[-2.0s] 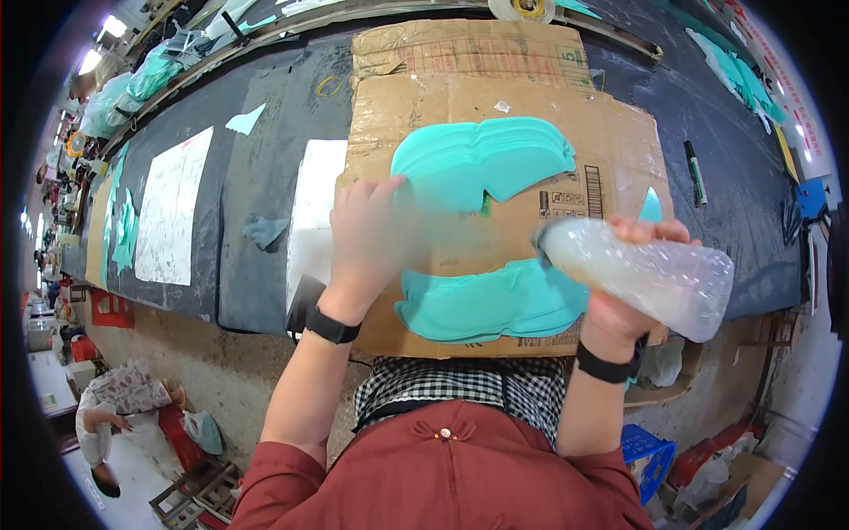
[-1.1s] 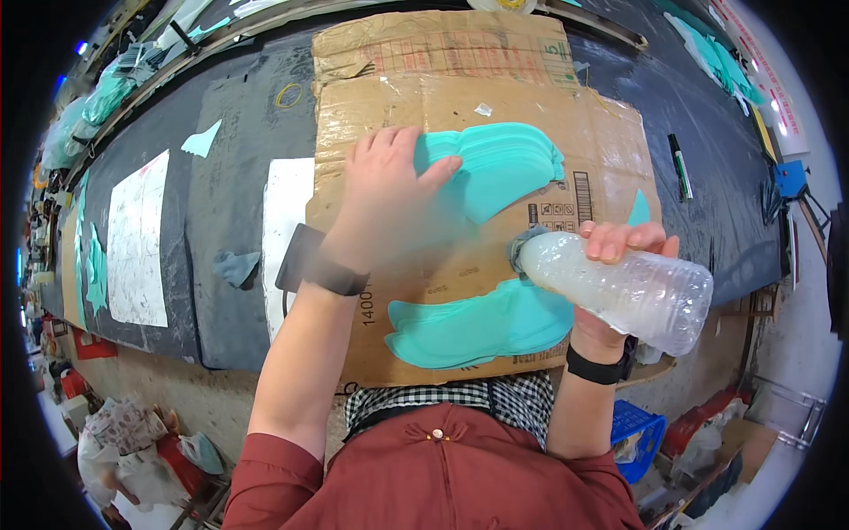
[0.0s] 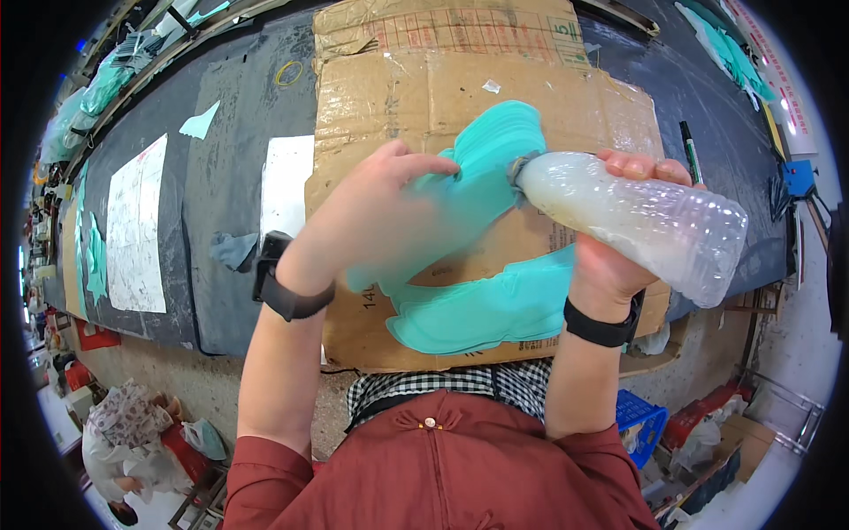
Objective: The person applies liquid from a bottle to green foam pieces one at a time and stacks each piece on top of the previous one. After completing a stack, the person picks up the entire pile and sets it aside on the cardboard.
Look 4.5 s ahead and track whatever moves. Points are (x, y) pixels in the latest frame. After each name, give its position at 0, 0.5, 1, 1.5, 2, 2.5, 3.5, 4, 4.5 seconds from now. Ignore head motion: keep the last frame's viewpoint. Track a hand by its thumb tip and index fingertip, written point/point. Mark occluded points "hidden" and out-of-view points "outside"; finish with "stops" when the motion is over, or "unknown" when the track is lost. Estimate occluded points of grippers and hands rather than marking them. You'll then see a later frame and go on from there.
clear plastic bottle with cloth tip: (631, 216) (602, 247) (601, 258) (535, 307) (412, 394) (452, 401) (451, 377) (647, 258) (680, 290)
green foam piece: (458, 212) (432, 232) (433, 246) (394, 260) (483, 216) (440, 228) (384, 253) (435, 244) (454, 253)
left hand: (416, 206)/(446, 167) (373, 250)/(373, 223) (394, 296)/(405, 270) (357, 302)/(342, 264) (328, 301)/(302, 238) (332, 309)/(318, 246) (279, 266)/(317, 244) (345, 278)/(342, 242) (348, 299)/(333, 241)
right hand: (706, 211)/(660, 176) (676, 207)/(599, 193) (664, 216)/(595, 210) (548, 218)/(494, 215) (443, 254)/(370, 308) (495, 286)/(424, 318) (477, 234)/(391, 294) (677, 241)/(664, 215) (718, 283)/(714, 285)

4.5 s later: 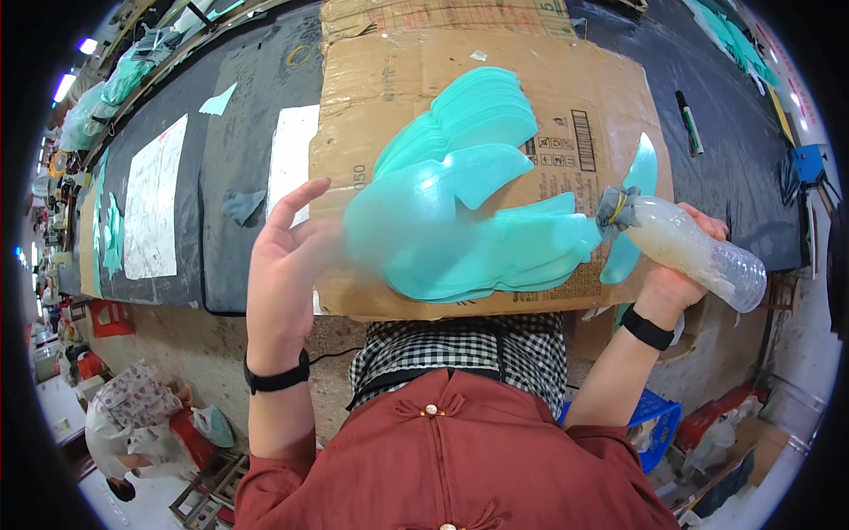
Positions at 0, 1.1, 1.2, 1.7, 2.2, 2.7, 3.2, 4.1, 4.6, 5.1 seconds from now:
clear plastic bottle with cloth tip: (683, 245) (679, 223) (698, 245) (615, 285) (448, 311) (459, 312) (653, 242) (376, 311) (595, 244) (652, 285)
green foam piece: (438, 192) (480, 233) (492, 242) (474, 262) (471, 269) (468, 277) (464, 285) (452, 270) (446, 262) (469, 253)
left hand: (334, 231)/(327, 185) (385, 277)/(367, 230) (382, 277)/(377, 240) (396, 292)/(419, 279) (379, 322)/(397, 299) (363, 335)/(376, 318) (384, 330)/(397, 316) (368, 328)/(371, 309) (408, 312)/(421, 296) (393, 307)/(410, 294)
right hand: (723, 236)/(719, 237) (734, 219)/(714, 184) (752, 241)/(742, 217) (638, 250)/(586, 207) (445, 205)/(419, 204) (442, 198)/(403, 240) (645, 244)/(658, 179) (366, 212)/(353, 208) (647, 232)/(586, 182) (709, 243)/(654, 235)

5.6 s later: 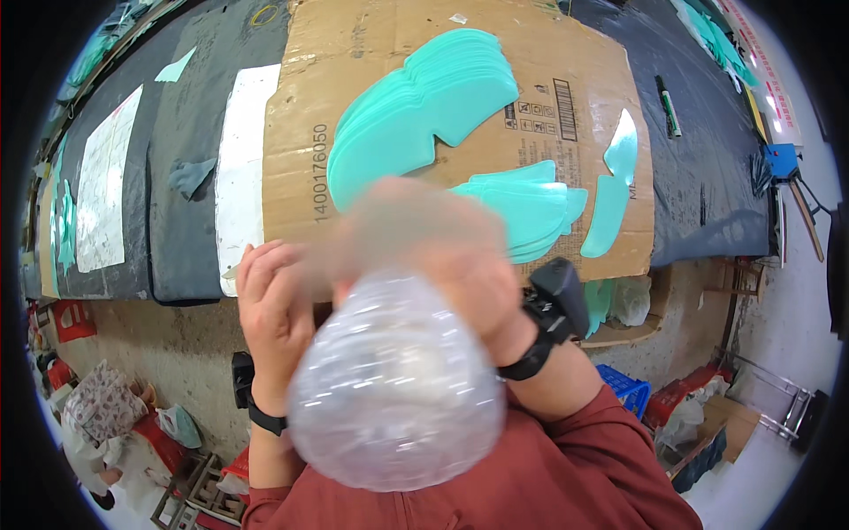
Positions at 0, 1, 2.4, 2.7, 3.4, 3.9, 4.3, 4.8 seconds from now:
clear plastic bottle with cloth tip: (395, 374) (588, 329) (667, 275) (687, 271) (672, 272) (609, 261) (515, 265) (520, 253)
green foam piece: (428, 127) (428, 127) (399, 137) (451, 228) (452, 234) (443, 234) (397, 239) (406, 237)
left hand: (306, 279)/(313, 267) (274, 232)/(266, 198) (328, 180)/(307, 128) (358, 253)/(350, 199) (394, 265)/(387, 210) (374, 276)/(377, 250) (304, 293)/(308, 273) (307, 282)/(316, 264)
right hand: (391, 267)/(387, 236) (629, 228)/(531, 241) (714, 249)/(703, 246) (744, 237)/(736, 218) (750, 269)/(712, 193) (680, 209)/(598, 186) (550, 163)/(473, 166) (575, 162)/(497, 172)

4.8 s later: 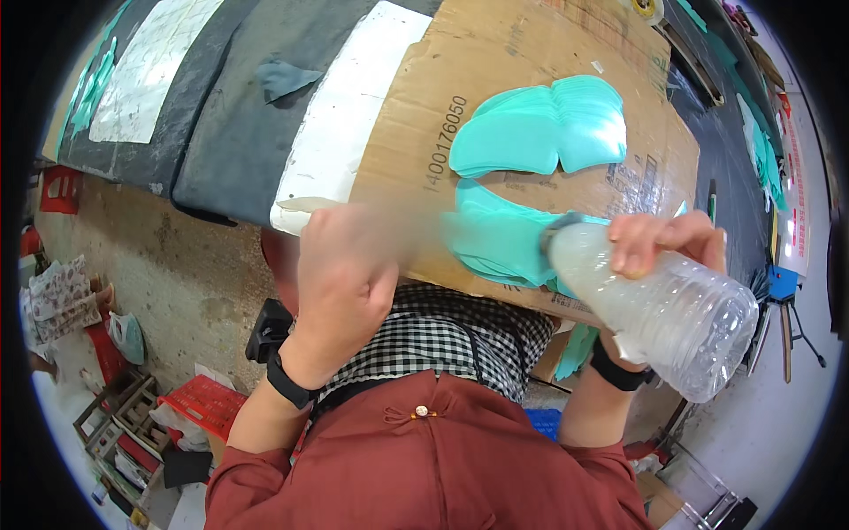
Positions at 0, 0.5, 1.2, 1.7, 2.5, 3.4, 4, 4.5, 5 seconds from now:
clear plastic bottle with cloth tip: (653, 298) (649, 328) (681, 339) (667, 370) (661, 323) (689, 358) (661, 346) (689, 220) (687, 258)
green foam piece: (507, 241) (515, 242) (588, 260) (610, 264) (611, 269) (667, 302) (577, 254) (582, 249) (559, 250)
left hand: (382, 246)/(403, 231) (381, 238)/(398, 223) (462, 256)/(470, 214) (466, 253)/(470, 212) (450, 197)/(458, 159) (500, 257)/(513, 241) (452, 272)/(485, 263) (446, 283)/(478, 266) (448, 279)/(472, 262)
right hand: (709, 254)/(661, 236) (702, 267)/(646, 258) (725, 315)/(691, 280) (716, 332)/(689, 322) (669, 263)/(657, 243) (726, 362)/(729, 350) (719, 281)/(665, 231) (723, 221)/(684, 174) (732, 254)/(687, 177)

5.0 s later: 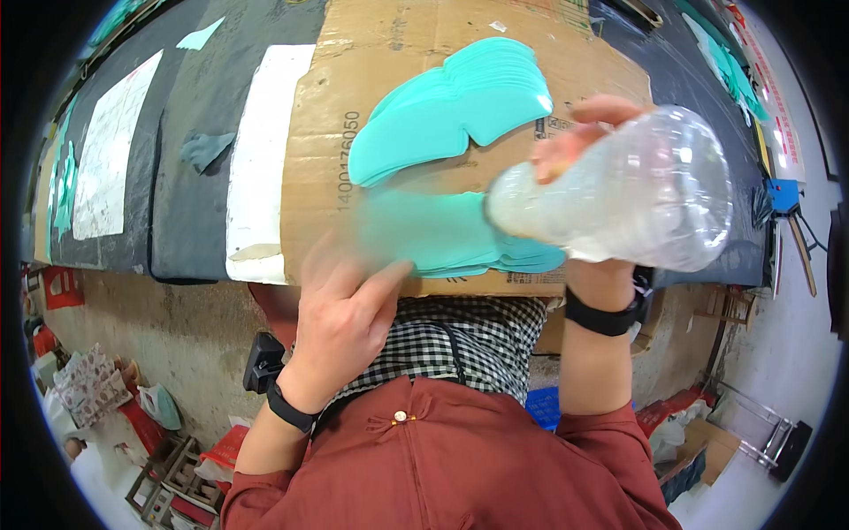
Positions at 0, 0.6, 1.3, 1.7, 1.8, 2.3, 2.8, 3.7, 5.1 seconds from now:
clear plastic bottle with cloth tip: (621, 196) (461, 297) (655, 212) (567, 139) (525, 149) (641, 202) (621, 138) (383, 362) (570, 261)
green foam piece: (454, 233) (454, 230) (455, 227) (429, 230) (406, 231) (503, 225) (503, 225) (503, 225) (403, 234)
green foam piece: (460, 123) (460, 123) (460, 123) (460, 123) (460, 123) (460, 123) (460, 123) (429, 118) (445, 126)
left hand: (388, 286)/(402, 265) (352, 304)/(360, 286) (384, 285)/(398, 264) (377, 282)/(390, 262) (368, 294)/(385, 273) (317, 282)/(326, 263) (357, 181)/(340, 142) (338, 130)/(333, 103) (357, 256)/(348, 211)
right hand: (678, 173)/(593, 102) (454, 113)/(374, 176) (686, 184)/(638, 137) (478, 128)/(492, 70) (437, 131)/(463, 71) (647, 163)/(583, 127) (618, 132)/(599, 86) (408, 231)/(354, 234) (604, 135)/(499, 148)

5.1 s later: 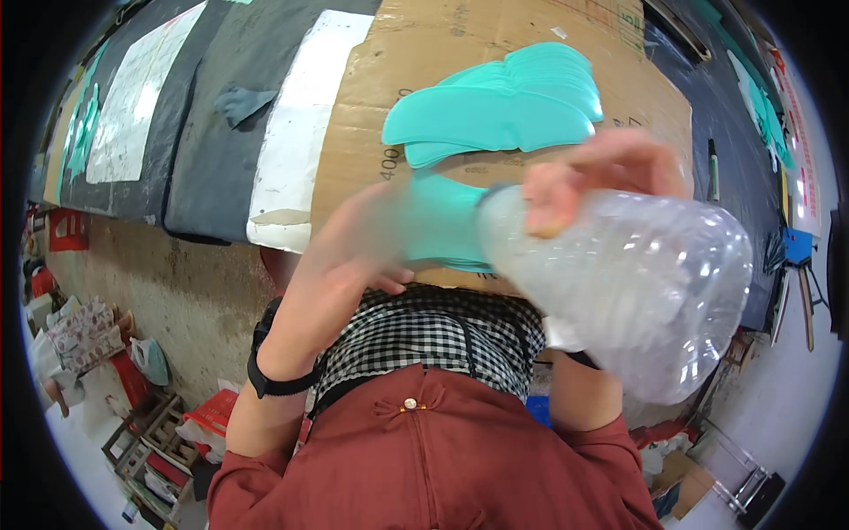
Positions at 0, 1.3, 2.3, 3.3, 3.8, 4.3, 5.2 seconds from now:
clear plastic bottle with cloth tip: (621, 278) (693, 264) (667, 327) (646, 320) (691, 307) (715, 326) (643, 304)
green foam piece: (451, 223) (541, 234) (506, 227) (491, 227) (552, 244) (628, 216) (482, 236)
left hand: (390, 238)/(384, 190) (391, 238)/(399, 224) (388, 242)/(401, 232) (387, 227)/(393, 203) (431, 239)/(422, 192) (478, 240)/(535, 192) (407, 301)/(410, 302)
right hand: (671, 164)/(569, 154) (726, 262)/(692, 194) (725, 287)/(674, 273) (684, 273)/(647, 251) (736, 314)/(726, 292) (751, 334)/(748, 325) (679, 252)/(637, 197)

